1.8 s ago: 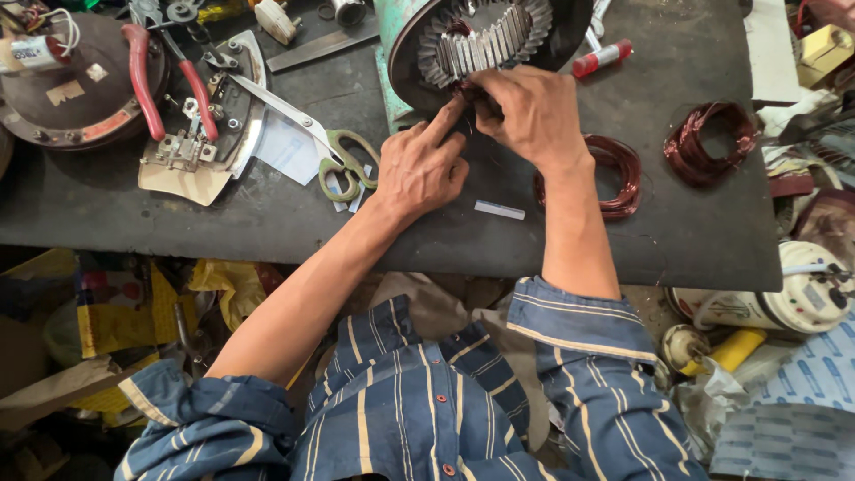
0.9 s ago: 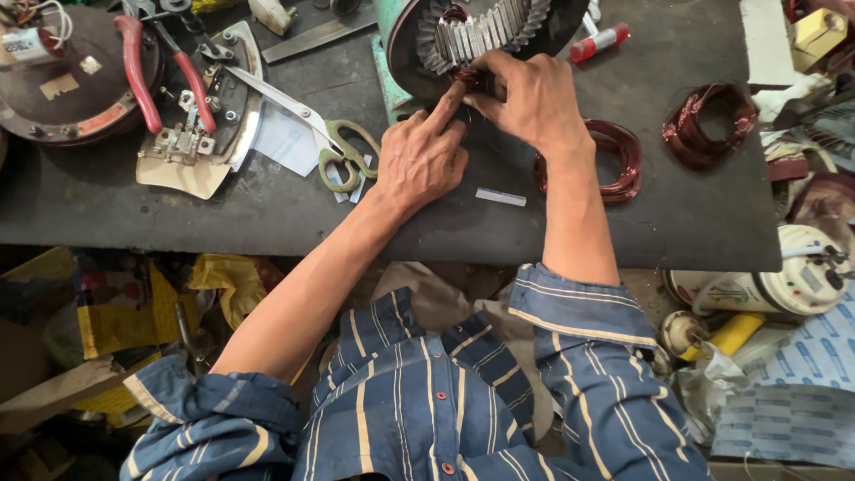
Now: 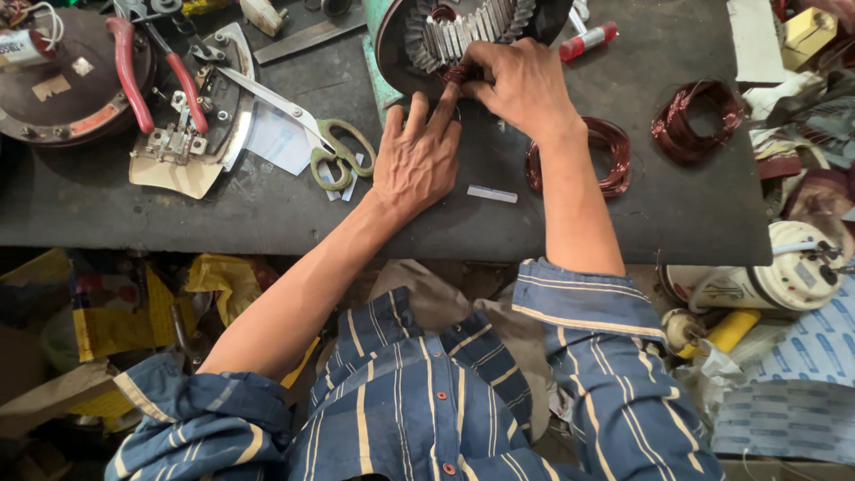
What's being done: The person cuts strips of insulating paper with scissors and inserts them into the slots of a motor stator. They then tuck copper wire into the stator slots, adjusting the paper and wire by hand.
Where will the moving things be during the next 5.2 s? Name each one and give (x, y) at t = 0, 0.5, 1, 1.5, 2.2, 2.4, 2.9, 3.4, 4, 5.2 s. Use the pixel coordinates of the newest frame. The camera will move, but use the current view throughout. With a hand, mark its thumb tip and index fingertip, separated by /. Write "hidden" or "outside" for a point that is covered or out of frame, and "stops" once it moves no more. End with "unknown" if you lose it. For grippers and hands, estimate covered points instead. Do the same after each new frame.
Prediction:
left hand: (446, 152)/(448, 116) (451, 144)/(442, 116) (457, 147)/(442, 138) (460, 144)/(446, 130) (455, 145)/(448, 127) (458, 140)/(451, 108) (455, 150)/(449, 140) (452, 156)/(446, 141) (449, 151)/(444, 137) (451, 100)/(351, 37)

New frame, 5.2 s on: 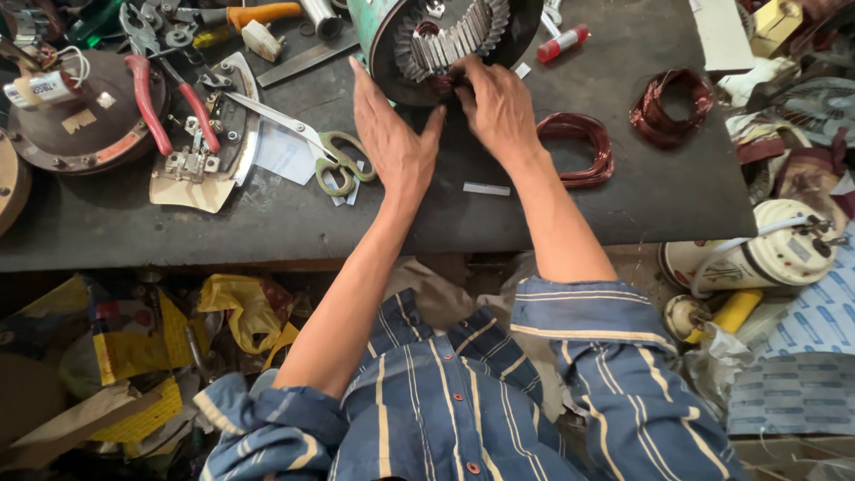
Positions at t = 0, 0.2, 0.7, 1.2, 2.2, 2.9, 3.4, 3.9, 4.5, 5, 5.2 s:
green motor stator housing: (448, 36) (446, 34) (447, 33) (446, 38) (443, 35) (442, 15) stops
left hand: (442, 107)/(348, 57) (448, 96)/(340, 60) (439, 93)/(352, 54) (436, 97)/(350, 56) (429, 97)/(336, 58) (437, 98)/(414, 28) (439, 89)/(419, 17) (437, 89)/(418, 17) (439, 87)/(417, 13) (437, 91)/(415, 20) (438, 90)/(412, 21)
right hand: (461, 87)/(461, 70) (462, 90)/(460, 70) (461, 90)/(465, 71) (459, 89)/(458, 79) (458, 86)/(459, 70) (452, 87)/(453, 58) (454, 87)/(456, 55) (454, 86)/(453, 58) (454, 75)/(458, 53) (453, 83)/(460, 39) (453, 86)/(453, 41)

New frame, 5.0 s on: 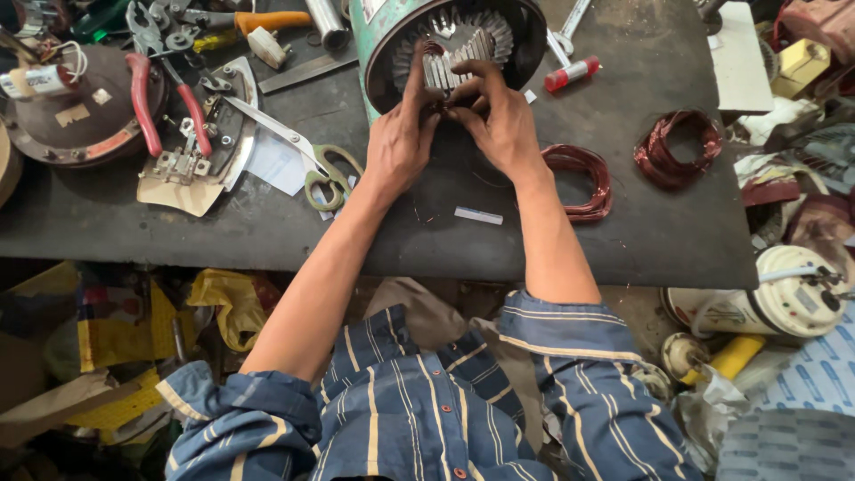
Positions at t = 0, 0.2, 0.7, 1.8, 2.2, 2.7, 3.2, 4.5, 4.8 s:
left hand: (437, 115)/(416, 45) (438, 114)/(414, 45) (428, 115)/(434, 45) (448, 132)/(446, 43) (441, 126)/(449, 47) (453, 134)/(434, 46) (453, 134)/(432, 53) (454, 120)/(411, 45) (459, 122)/(434, 32)
right hand: (453, 108)/(463, 66) (453, 111)/(456, 68) (450, 113)/(445, 77) (458, 101)/(462, 101) (457, 107)/(453, 103) (455, 104)/(444, 80) (447, 109)/(450, 77) (448, 106)/(456, 81) (464, 96)/(451, 64)

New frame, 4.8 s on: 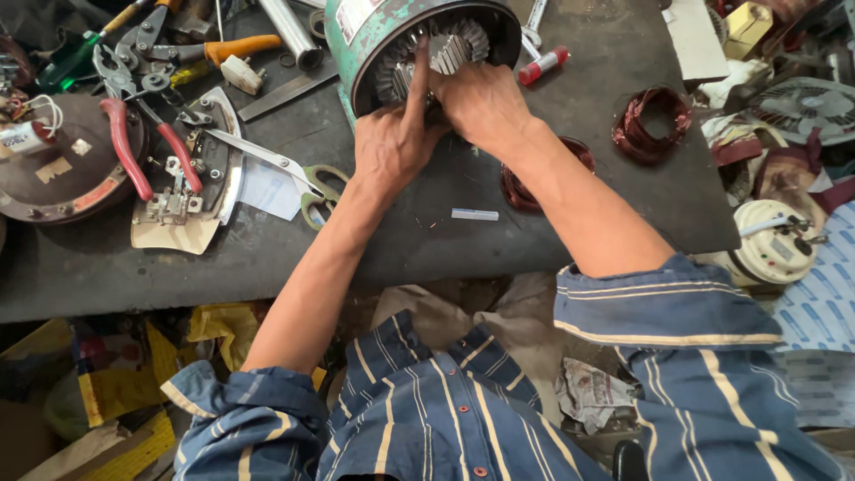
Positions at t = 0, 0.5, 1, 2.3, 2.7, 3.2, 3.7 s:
left hand: (444, 126)/(413, 44) (424, 127)/(421, 56) (423, 132)/(414, 55) (425, 116)/(325, 89) (428, 119)/(317, 93) stops
right hand: (446, 100)/(429, 70) (443, 109)/(442, 110) (445, 110)/(446, 113) (456, 146)/(433, 109) (464, 142)/(443, 111) (448, 148)/(447, 105) (547, 76)/(547, 57)

